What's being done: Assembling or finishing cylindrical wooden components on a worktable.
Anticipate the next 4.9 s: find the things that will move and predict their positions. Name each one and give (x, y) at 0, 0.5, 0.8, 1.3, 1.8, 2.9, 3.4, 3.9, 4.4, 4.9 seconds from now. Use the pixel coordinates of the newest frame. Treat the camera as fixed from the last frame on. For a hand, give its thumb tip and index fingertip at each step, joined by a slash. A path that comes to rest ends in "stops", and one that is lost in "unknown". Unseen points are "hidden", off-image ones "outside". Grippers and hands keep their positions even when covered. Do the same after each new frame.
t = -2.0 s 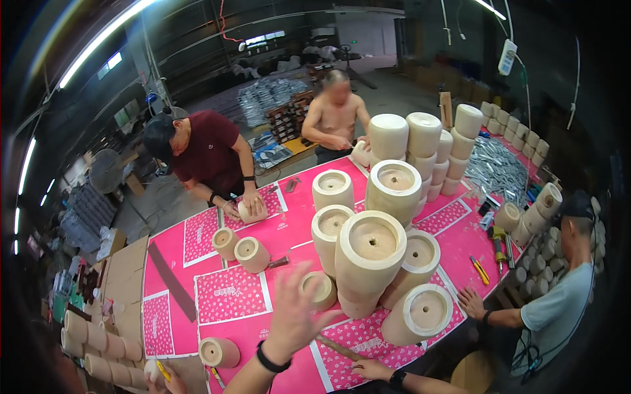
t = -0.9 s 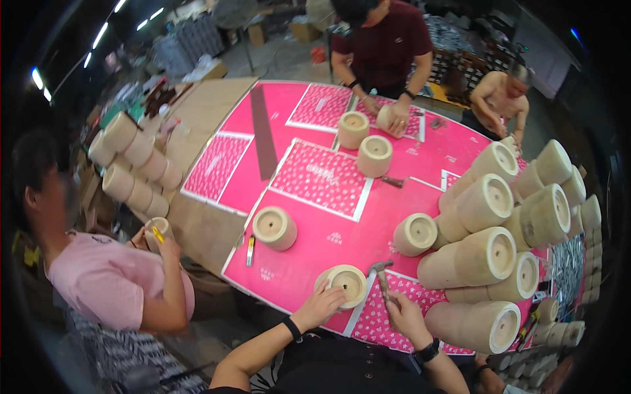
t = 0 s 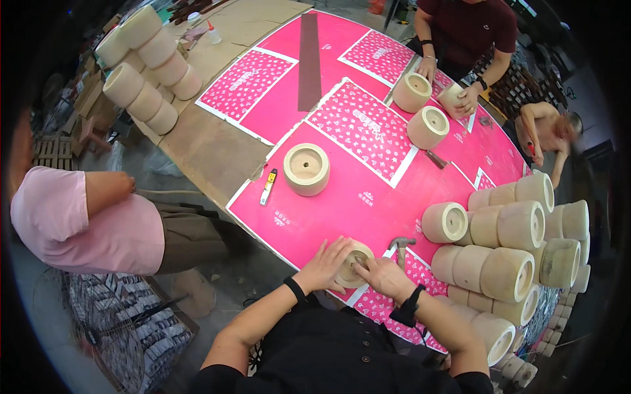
wooden cylinder with recessed top: (352, 264) (356, 262) (357, 263) (372, 251) (352, 267) (353, 265) (355, 268) stops
claw hammer with wooden handle: (401, 255) (401, 255) (401, 255) (401, 255) (401, 255) (401, 255) (407, 261) (429, 167) (473, 78) (473, 78)
small piece of sandpaper: (355, 263) (362, 262) (366, 262) hidden hidden (353, 272) (366, 258) (380, 242) (393, 228) (362, 266)
left hand: (341, 289)/(349, 243) (350, 288)/(349, 248) (349, 288)/(349, 241) (356, 281)/(364, 235) (358, 285)/(360, 248) (341, 287)/(350, 250) (338, 287)/(355, 258) (338, 292)/(349, 266) (338, 297)/(351, 256) (346, 292)/(356, 249)
right hand: (362, 275)/(358, 267) (349, 278)/(350, 280) (367, 264)/(364, 260) (356, 256)/(353, 249) (366, 262)/(365, 257) (348, 286)/(349, 273) (387, 284)/(403, 273) (400, 204)/(407, 194) (394, 235)/(395, 226) (366, 277)/(367, 270)

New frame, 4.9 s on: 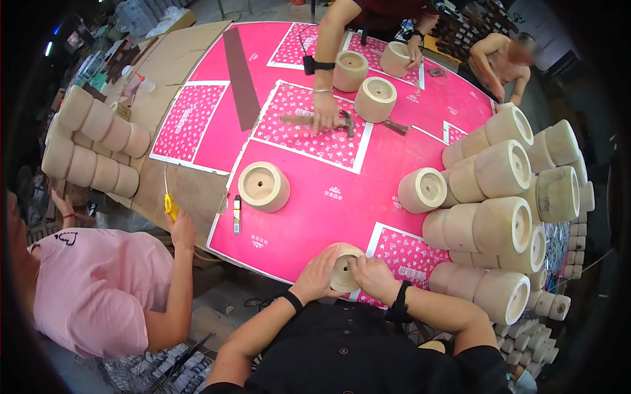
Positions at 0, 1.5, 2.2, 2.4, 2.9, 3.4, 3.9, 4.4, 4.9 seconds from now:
small piece of sandpaper: (350, 262) (353, 273) (352, 263) (350, 264) (345, 266) (341, 267) (345, 257) (350, 247) (355, 261)
right hand: (358, 272)/(356, 264) (353, 285)/(356, 283) (347, 275)/(346, 269) (352, 283)/(353, 280) (363, 275)/(368, 272) (342, 267)/(338, 274) (344, 275)/(341, 271) (360, 260)/(352, 252) (352, 269)/(348, 270)

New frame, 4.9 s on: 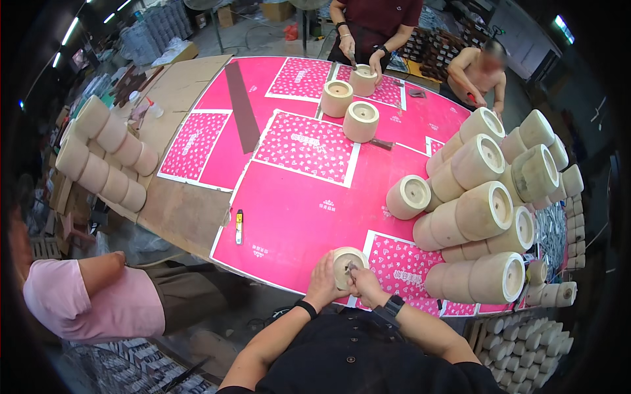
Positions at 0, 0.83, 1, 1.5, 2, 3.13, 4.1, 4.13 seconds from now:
wooden cylinder with recessed top: (348, 267) (350, 268) (351, 265) (349, 268) (303, 220) (263, 186) stops
wooden cylinder with recessed top: (408, 196) (408, 196) (408, 196) (408, 196) (408, 196) (381, 218) (353, 252) (353, 253)
small piece of sandpaper: (351, 267) (343, 277) (342, 279) (349, 258) (362, 250) (380, 278) hidden hidden
left hand: (350, 289)/(330, 251) (350, 291)/(333, 251) (351, 291)/(333, 250) (349, 291)/(345, 252) (300, 246)/(286, 204) (370, 235)/(372, 229) (346, 271)/(341, 238) (346, 271)/(341, 238)
right hand: (349, 274)/(345, 276) (363, 280)/(364, 276) (347, 281)/(345, 283) (349, 272)/(347, 262) (360, 257)/(357, 250) (382, 284)/(380, 278) (342, 266)/(343, 269) (338, 262)/(338, 265)

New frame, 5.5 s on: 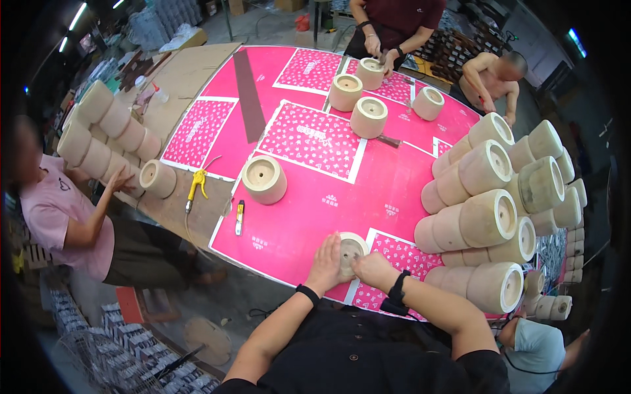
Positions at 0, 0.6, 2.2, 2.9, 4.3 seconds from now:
wooden cylinder with recessed top: hidden (346, 254) (358, 264) stops
small piece of sandpaper: (355, 258) (357, 251) hidden (357, 279) (347, 270)
right hand: (358, 271)/(356, 265) (359, 255)/(359, 253) (347, 275)/(351, 274) (359, 282)/(359, 280) (344, 273)/(345, 274)

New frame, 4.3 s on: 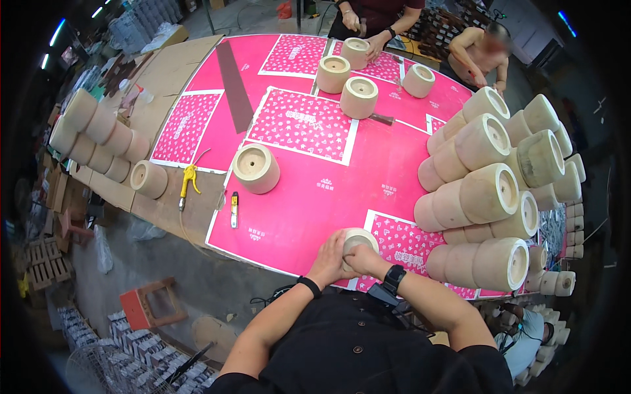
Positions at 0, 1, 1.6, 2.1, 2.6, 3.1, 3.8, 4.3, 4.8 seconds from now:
small piece of sandpaper: (348, 254) (357, 242) (357, 243) (354, 246) (368, 244) (358, 256) (362, 249) (367, 272) (367, 258)
right hand: (345, 257)/(346, 258) (361, 239)/(358, 243) (365, 250)/(368, 249) (346, 250)/(347, 257) (372, 244)/(365, 244) (362, 266)/(356, 261) (355, 262)/(355, 267) (371, 271)/(372, 270) (372, 266)/(375, 261)

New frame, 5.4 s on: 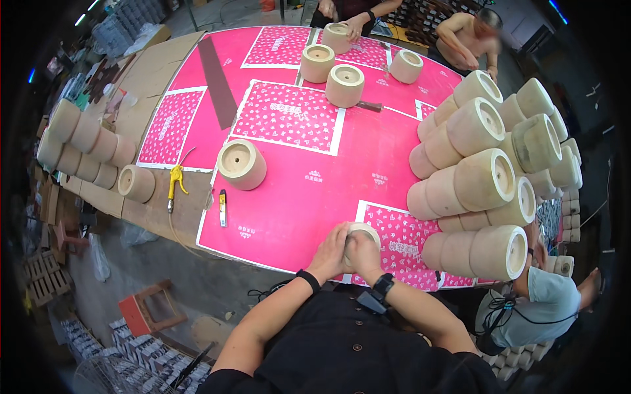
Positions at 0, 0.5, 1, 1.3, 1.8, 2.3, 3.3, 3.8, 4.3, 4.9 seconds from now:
wooden cylinder with recessed top: (361, 243) (360, 246) (361, 244) (359, 245) (356, 245) (362, 241) (274, 135) (286, 136) stops
wooden cylinder with recessed top: (500, 252) (500, 252) (500, 252) (500, 252) (500, 252) (500, 252) (500, 252) (500, 252) (499, 249) (388, 224)
small piece of sandpaper: (354, 235) (357, 232) (351, 242) (365, 236) (354, 240) (364, 257) (379, 285) (385, 273) (406, 287) (396, 278)
left hand: (358, 266)/(346, 222) (357, 270)/(350, 224) (358, 267)/(344, 222) (357, 268)/(343, 224) (357, 267)/(344, 223) (360, 265)/(360, 225) (279, 144)/(260, 115) (419, 229)/(443, 200) (470, 275)/(492, 258) (375, 253)/(381, 238)
right hand: (351, 238)/(351, 237) (363, 243)/(364, 239) (348, 247)/(344, 251) (364, 237)/(357, 237) (359, 257)/(358, 250) (352, 253)/(347, 255) (384, 280)/(377, 281) (385, 272)/(379, 270) (409, 284)/(402, 290) (399, 278)/(394, 282)

